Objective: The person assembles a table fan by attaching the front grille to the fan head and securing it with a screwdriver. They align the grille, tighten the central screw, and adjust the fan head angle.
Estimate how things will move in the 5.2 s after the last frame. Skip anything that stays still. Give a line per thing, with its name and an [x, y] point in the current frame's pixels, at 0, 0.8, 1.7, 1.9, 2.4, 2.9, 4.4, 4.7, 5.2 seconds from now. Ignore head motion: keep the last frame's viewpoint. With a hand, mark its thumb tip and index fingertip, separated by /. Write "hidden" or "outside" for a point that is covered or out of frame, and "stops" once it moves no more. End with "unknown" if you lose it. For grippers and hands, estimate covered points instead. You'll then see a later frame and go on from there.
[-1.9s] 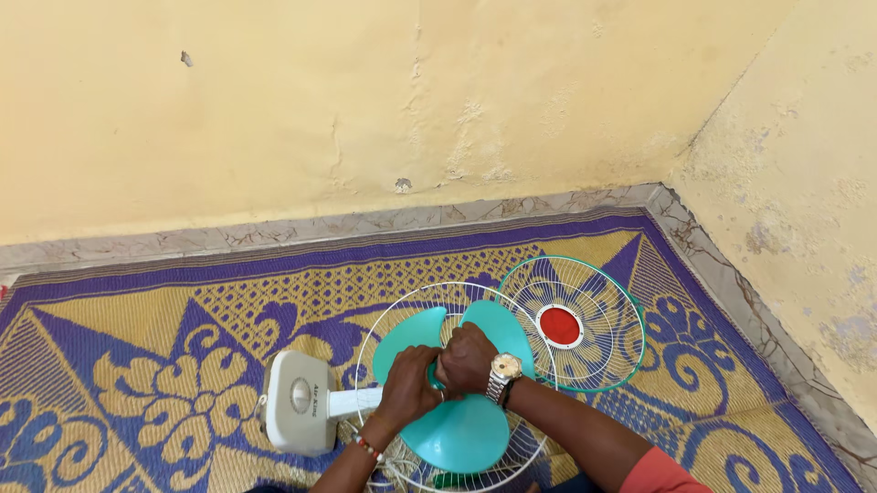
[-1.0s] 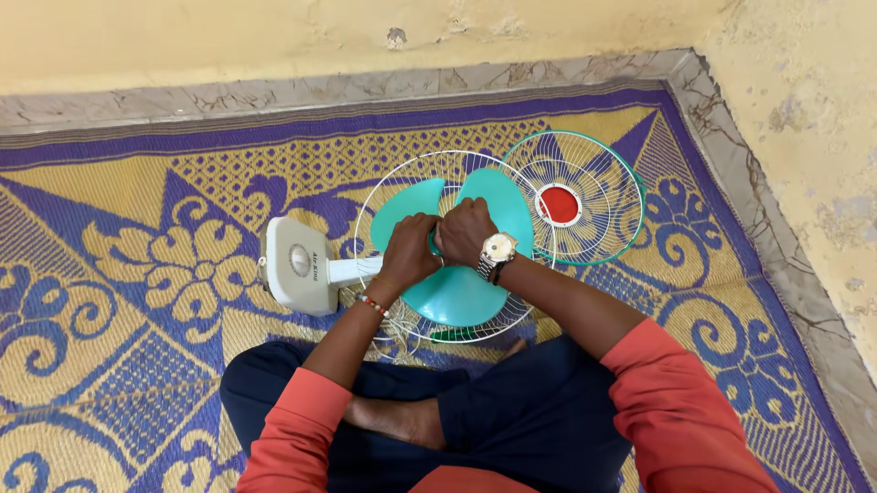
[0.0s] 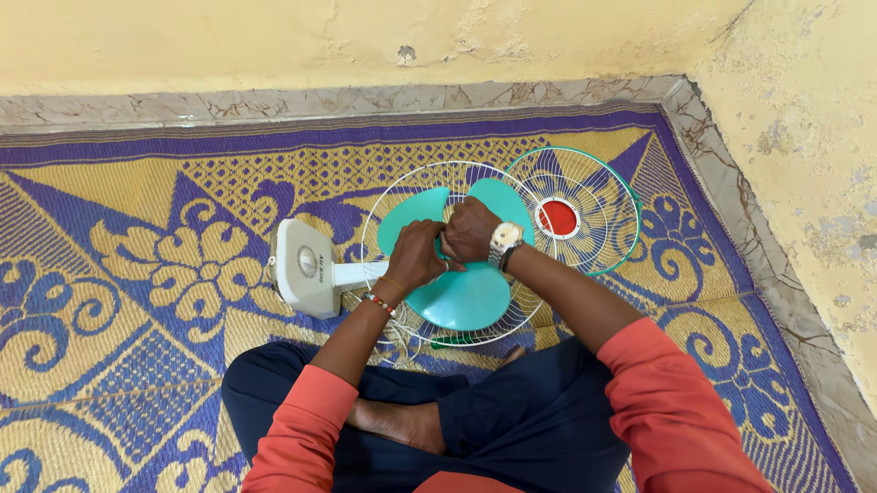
white table fan with teal blades: [417, 262] [416, 266] [416, 264] [416, 265] [413, 269] [413, 273] [418, 264] [404, 265] [388, 272]
left hand: [465, 274]/[447, 234] [464, 273]/[447, 234] [464, 276]/[447, 232] [464, 274]/[447, 234] [463, 273]/[446, 232] [464, 275]/[447, 234] [462, 273]/[450, 233] [456, 254]/[451, 225] [451, 244]/[445, 221]
right hand: [446, 238]/[469, 241] [449, 243]/[466, 247] [442, 236]/[468, 244] [444, 233]/[472, 247] [446, 239]/[469, 246] [449, 246]/[470, 244] [482, 210]/[504, 215] [622, 206]/[627, 230] [525, 265]/[531, 253]

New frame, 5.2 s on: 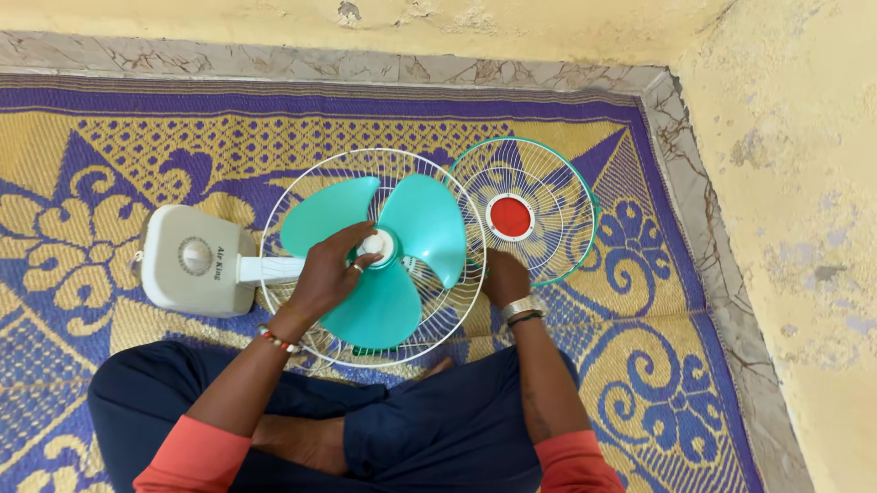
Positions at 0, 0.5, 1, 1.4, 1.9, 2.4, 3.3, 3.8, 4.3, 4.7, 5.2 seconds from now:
white table fan with teal blades: [329, 260] [334, 254] [367, 247] [367, 254] [367, 254] [367, 254] [367, 254] [367, 254] [367, 254] [365, 248] [365, 260]
front wire grille with red centre: [514, 215] [513, 214] [559, 221] [512, 284] [411, 235] [402, 220] [393, 225] [394, 227] [394, 230] [391, 227] [391, 236]
left hand: [378, 258]/[374, 229] [381, 262]/[376, 230] [387, 269]/[373, 230] [282, 194]/[308, 175] [237, 214]/[261, 206] [279, 212]/[291, 205] [281, 214]/[287, 215] [282, 218]/[288, 224] [282, 225]/[290, 226] [284, 222]/[292, 208] [288, 188]/[312, 193]
right hand: [473, 269]/[481, 256] [484, 263]/[486, 264] [560, 250]/[569, 236] [657, 332]/[659, 310] [610, 212]/[595, 212] [510, 204]/[503, 204] [502, 208]/[497, 210] [499, 209]/[499, 213] [500, 210]/[499, 214] [499, 207]/[493, 203] [482, 183]/[482, 203]

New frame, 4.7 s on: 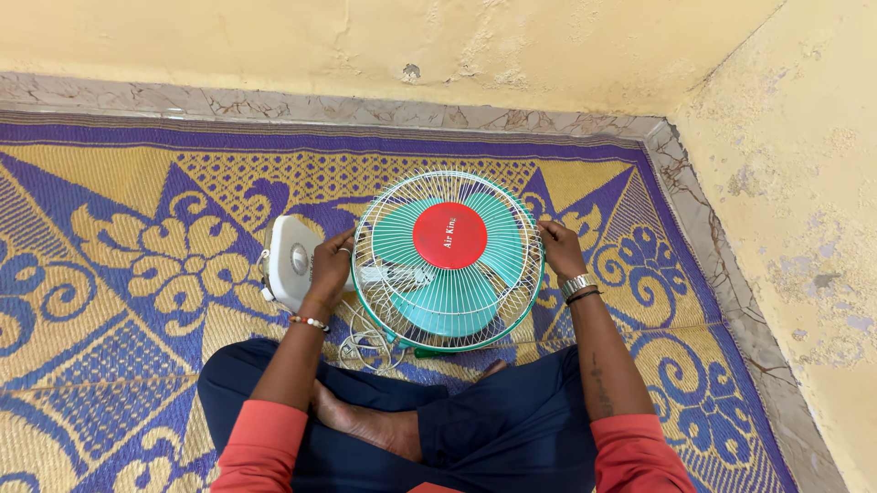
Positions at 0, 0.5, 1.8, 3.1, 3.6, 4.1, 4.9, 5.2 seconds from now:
left hand: [353, 239]/[359, 229] [360, 210]/[375, 216] [380, 230]/[366, 214] [379, 228]/[367, 215] [378, 229]/[365, 215] [380, 233]/[365, 219] [368, 228]/[354, 221] [363, 236]/[346, 220]
right hand: [541, 229]/[534, 226] [524, 208]/[523, 227] [523, 212]/[517, 212] [529, 212]/[521, 227] [526, 214]/[522, 225] [481, 181]/[488, 197] [539, 234]/[525, 239] [531, 267]/[517, 260]

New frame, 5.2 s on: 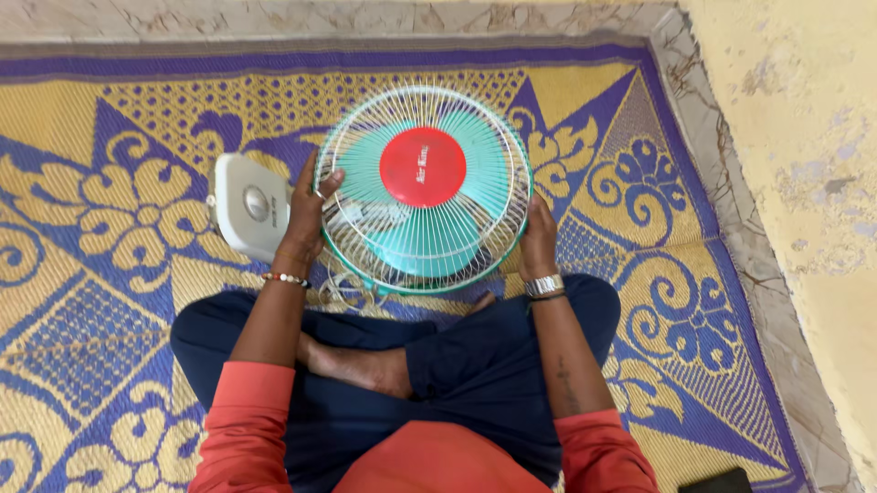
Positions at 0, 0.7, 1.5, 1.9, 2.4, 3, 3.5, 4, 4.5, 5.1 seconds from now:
left hand: [340, 177]/[320, 154] [344, 181]/[325, 163] [349, 189]/[326, 164] [350, 189]/[326, 164] [348, 188]/[323, 164] [346, 187]/[322, 164] [348, 187]/[324, 166] [348, 188]/[324, 166] [347, 187]/[323, 168] [323, 230]/[332, 228]
right hand: [539, 200]/[522, 189] [536, 209]/[525, 194] [509, 268]/[516, 253] [509, 267]/[524, 247] [508, 266]/[519, 248] [507, 270]/[521, 252] [509, 270]/[524, 251] [499, 279]/[487, 268] [487, 283]/[481, 280] [460, 294]/[473, 270]

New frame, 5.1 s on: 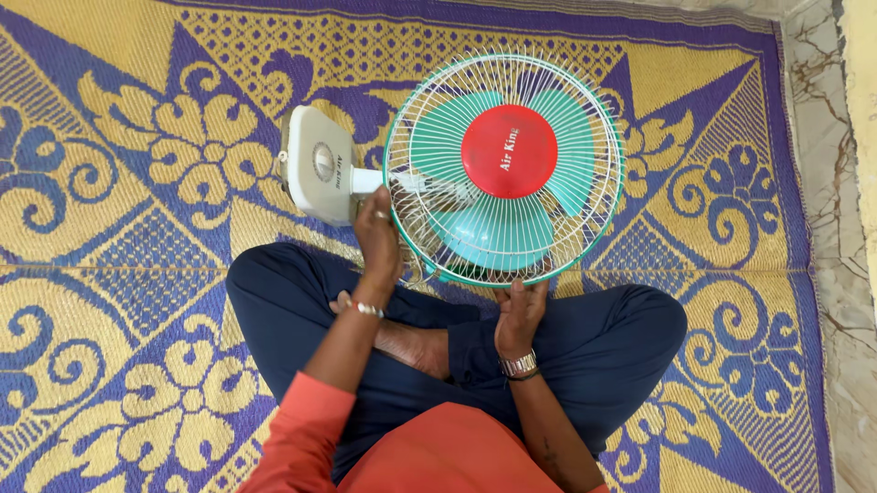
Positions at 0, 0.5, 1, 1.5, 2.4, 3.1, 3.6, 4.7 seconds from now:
left hand: [383, 190]/[390, 188] [388, 201]/[397, 188] [375, 165]/[381, 146] [384, 138]/[386, 118] [377, 116]/[386, 109] [412, 120]/[397, 93] [410, 120]/[402, 96] [382, 144]/[389, 128]
right hand: [518, 281]/[533, 257] [521, 281]/[532, 257] [529, 277]/[565, 250] [612, 216]/[628, 191] [629, 205]/[634, 188] [626, 171]/[627, 153] [627, 163]/[612, 164] [634, 186]/[630, 160]

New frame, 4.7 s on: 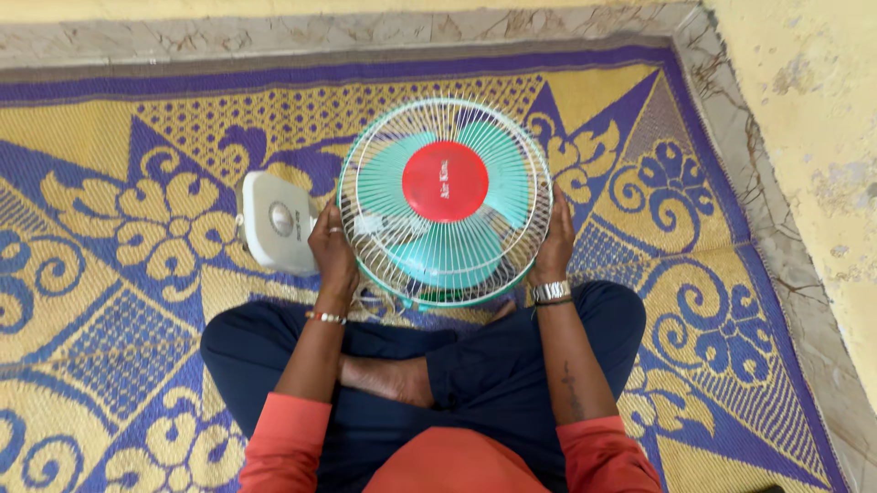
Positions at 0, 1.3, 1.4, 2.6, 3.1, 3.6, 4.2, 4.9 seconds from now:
left hand: [337, 207]/[342, 194] [343, 224]/[345, 217] [342, 222]/[345, 210] [358, 131]/[371, 131] [369, 134]/[378, 127] [351, 154]/[368, 136] [339, 221]/[342, 221] [397, 309]/[394, 303]

